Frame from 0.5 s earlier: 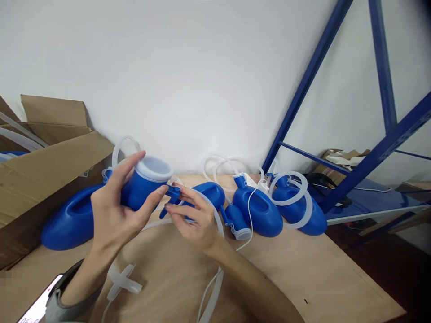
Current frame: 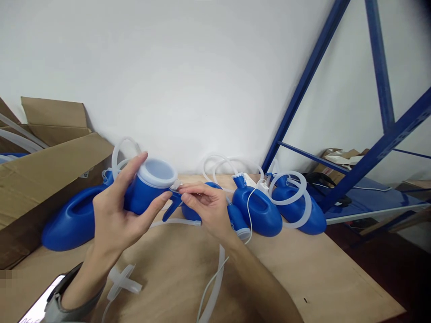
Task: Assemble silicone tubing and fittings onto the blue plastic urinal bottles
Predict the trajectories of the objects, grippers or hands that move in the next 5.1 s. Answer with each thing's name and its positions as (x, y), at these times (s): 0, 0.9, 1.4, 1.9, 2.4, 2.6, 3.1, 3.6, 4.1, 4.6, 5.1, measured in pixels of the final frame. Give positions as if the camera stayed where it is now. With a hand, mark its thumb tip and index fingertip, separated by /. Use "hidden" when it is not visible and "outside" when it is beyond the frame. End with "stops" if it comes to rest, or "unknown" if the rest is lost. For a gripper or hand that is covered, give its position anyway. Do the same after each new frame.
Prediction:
blue funnel cup with handle and translucent lid: (148, 188) (147, 194) (150, 196) (148, 196) (104, 178) (103, 180) (129, 177) (144, 184) (143, 175) (137, 196) (138, 203)
long translucent silicone tube: (220, 269) (220, 269) (220, 269) (220, 269) (220, 269) (218, 244) (217, 281) (221, 271) (206, 296) (194, 291) (195, 277)
left hand: (166, 190)/(145, 150) (162, 195)/(143, 153) (167, 196)/(151, 158) (167, 196)/(151, 160) (125, 171)/(82, 144) (122, 171)/(77, 148) (131, 171)/(90, 173) (138, 174)/(132, 169) (129, 168)/(124, 167) (122, 195)/(108, 180) (134, 204)/(116, 184)
right hand: (183, 194)/(179, 193) (177, 202)/(178, 191) (178, 199)/(179, 193) (174, 199)/(172, 193) (136, 279)/(132, 255) (126, 305)/(113, 283) (170, 248)/(161, 227) (180, 229)/(175, 236) (255, 188)/(221, 159) (212, 182)/(209, 172) (193, 201)/(200, 192)

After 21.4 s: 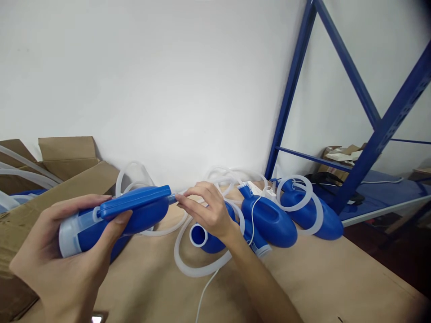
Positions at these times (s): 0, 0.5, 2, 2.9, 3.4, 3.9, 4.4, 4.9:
blue funnel cup with handle and translucent lid: (120, 218) hidden (140, 217) (146, 215) (151, 215) (155, 208) (135, 203) (135, 205)
long translucent silicone tube: (195, 271) (199, 277) (203, 280) (206, 281) (207, 281) (206, 290) (198, 278) (198, 283)
small metal spring clamp: (178, 198) (180, 202) hidden hidden hidden (188, 200) (182, 188) (185, 190)
right hand: (182, 201)/(173, 198) (180, 210)/(176, 199) (184, 203)/(180, 203) (185, 199)/(181, 199) (188, 194)/(184, 199) (187, 196)/(184, 202) (191, 200)/(192, 206) (189, 193)/(177, 205)

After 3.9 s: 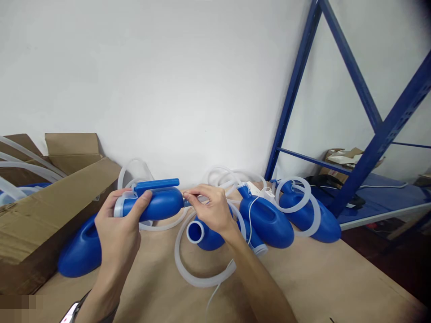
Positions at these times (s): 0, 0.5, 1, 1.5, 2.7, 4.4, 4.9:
blue funnel cup with handle and translucent lid: (154, 203) (134, 197) (135, 200) (137, 200) (140, 199) (151, 231) (152, 231)
long translucent silicone tube: (199, 282) (192, 271) (191, 275) (192, 277) (194, 277) (198, 263) (195, 228)
small metal spring clamp: (185, 196) (180, 185) (183, 187) (182, 188) (179, 192) hidden hidden
left hand: (147, 190)/(137, 195) (128, 191)/(111, 193) (129, 194)/(112, 193) (130, 194)/(113, 193) (137, 195)/(119, 190) (141, 240)/(153, 220) (151, 231)/(149, 218)
right hand: (185, 193)/(182, 198) (188, 196)/(189, 202) (186, 189)/(174, 201) (183, 190)/(178, 200) (173, 195)/(176, 211) (217, 198)/(221, 193) (222, 197)/(223, 191)

